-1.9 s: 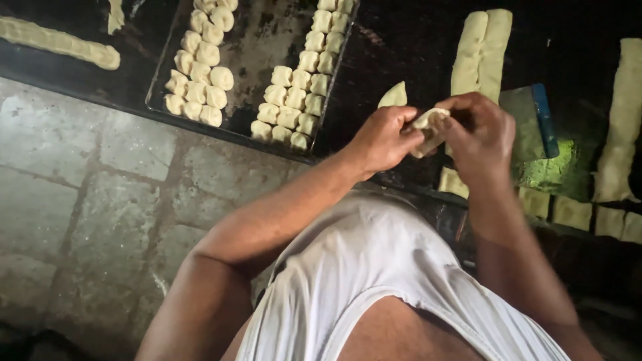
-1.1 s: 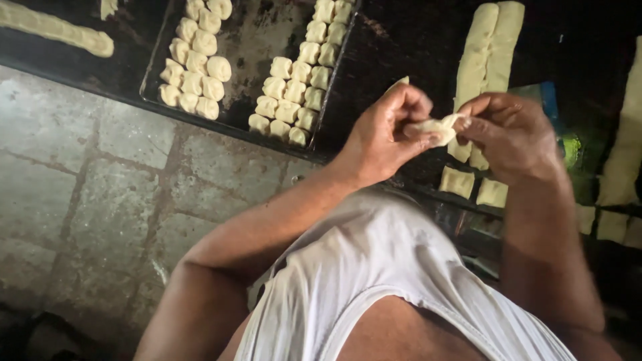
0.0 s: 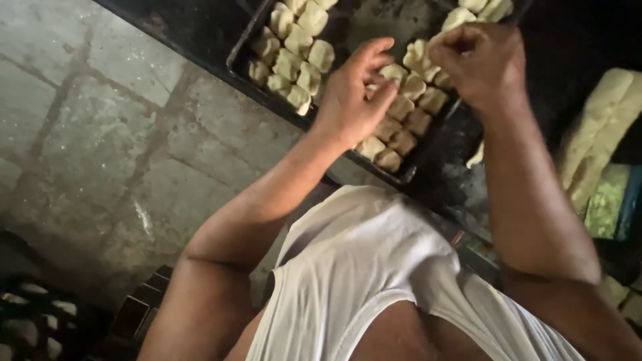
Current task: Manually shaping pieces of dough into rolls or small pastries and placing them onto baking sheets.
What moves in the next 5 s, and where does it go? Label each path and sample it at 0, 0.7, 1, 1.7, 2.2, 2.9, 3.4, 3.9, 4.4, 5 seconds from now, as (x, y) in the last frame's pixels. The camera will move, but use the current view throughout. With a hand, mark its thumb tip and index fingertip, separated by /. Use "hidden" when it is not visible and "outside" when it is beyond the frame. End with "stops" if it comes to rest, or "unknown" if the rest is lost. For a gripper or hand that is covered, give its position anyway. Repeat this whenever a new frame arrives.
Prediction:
small dough piece: (392, 76) (403, 72) (421, 70) (393, 44) stops
small dough piece: (539, 239) (539, 239) (539, 239) (508, 90) (479, 117) (526, 153) (541, 165) (504, 150) (432, 90) (420, 25)
ragged dough scrap: (476, 155) (476, 155) (476, 155) (484, 135) (480, 129) stops
left hand: (397, 87)/(388, 41) (402, 65)/(412, 62) (453, 81)/(465, 53) (488, 85)/(481, 84) (468, 113)/(471, 105) (506, 150)/(515, 149) (521, 170)/(507, 160) (493, 152)/(501, 138) (429, 105)/(428, 80) (406, 23)/(418, 3)
right hand: (430, 56)/(438, 47) (590, 180)/(583, 180) (550, 241)/(549, 237) (444, 150)/(466, 136) (459, 183)/(453, 175) (507, 161)/(527, 155) (541, 157)/(543, 147) (484, 174)/(507, 166) (452, 88)/(456, 75) (515, 43)/(510, 33)

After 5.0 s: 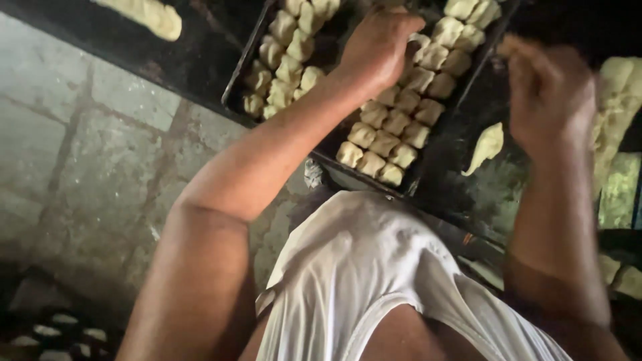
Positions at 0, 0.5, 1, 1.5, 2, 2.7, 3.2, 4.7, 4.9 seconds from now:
small dough piece: (418, 44) (399, 49) (404, 48) stops
small dough piece: (583, 261) (583, 261) (605, 259) (517, 119) (549, 166) (577, 200) (586, 201) outside (429, 6)
left hand: (404, 40)/(415, 21) (398, 42)/(402, 38) (492, 170)/(504, 152) (485, 110)/(475, 105) (489, 144)/(500, 130) (519, 160)/(518, 161) (519, 189)/(506, 163) (411, 7)/outside (423, 3)/outside
right hand: (514, 60)/(509, 49) (597, 230)/(597, 226) (551, 250)/(557, 244) (466, 167)/(476, 148) (521, 175)/(521, 169) (513, 181)/(526, 178) (541, 160)/(549, 155) outside/(499, 3) (528, 89)/(527, 85)

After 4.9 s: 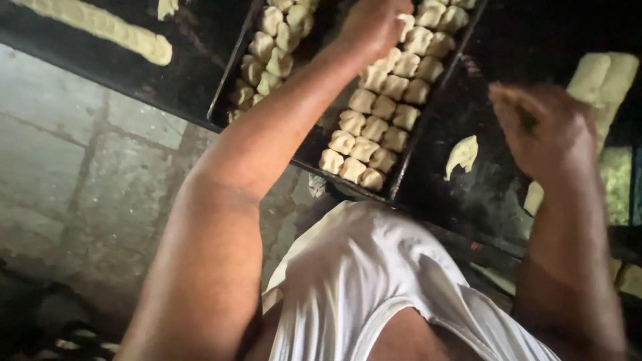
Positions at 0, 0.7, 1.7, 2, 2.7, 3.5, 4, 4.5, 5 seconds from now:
small dough piece: (403, 26) (376, 32) hidden hidden (400, 47) stops
small dough piece: (605, 269) (605, 269) (468, 131) (466, 145) (502, 190) (514, 201) (468, 186) (477, 184) (457, 163)
left hand: (403, 19)/(407, 11) (374, 10)/outside (470, 139)/(466, 121) (464, 145)/(464, 132) (509, 207)/(495, 197) (525, 227)/(511, 219) (465, 197)/(452, 194) (475, 192)/(483, 180) (453, 172)/(448, 162)
right hand: (506, 100)/(506, 95) outside/(637, 237) (453, 180)/(461, 171) (458, 198)/(458, 185) (510, 190)/(520, 180) (534, 205)/(535, 196) (491, 190)/(500, 167) (491, 207)/(505, 206) (471, 168)/(466, 153)

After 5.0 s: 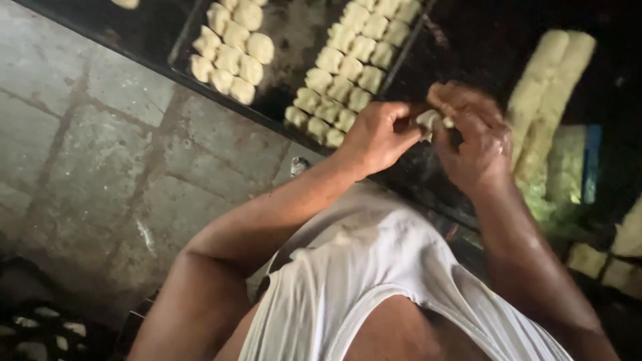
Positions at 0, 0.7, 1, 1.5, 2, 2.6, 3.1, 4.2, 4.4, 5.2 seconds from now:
small dough piece: (430, 122) (406, 1) outside outside hidden hidden hidden hidden outside hidden
small dough piece: (587, 260) (587, 260) (587, 260) (587, 260) (587, 260) (447, 168) (437, 146) (466, 170) (435, 145) (443, 148)
left hand: (425, 129)/(421, 122) outside outside outside (453, 46)/(457, 36) (460, 177)/(460, 173) (444, 157)/(453, 135) (463, 175)/(449, 168) (438, 158)/(417, 155) (451, 154)/(458, 142)
right hand: (441, 119)/(436, 98) outside (501, 79)/(495, 77) (593, 245)/(589, 243) (604, 265)/(610, 253) (494, 158)/(497, 147) (462, 156)/(470, 151) (510, 182)/(513, 180) (548, 178)/(543, 169) (450, 176)/(464, 169)

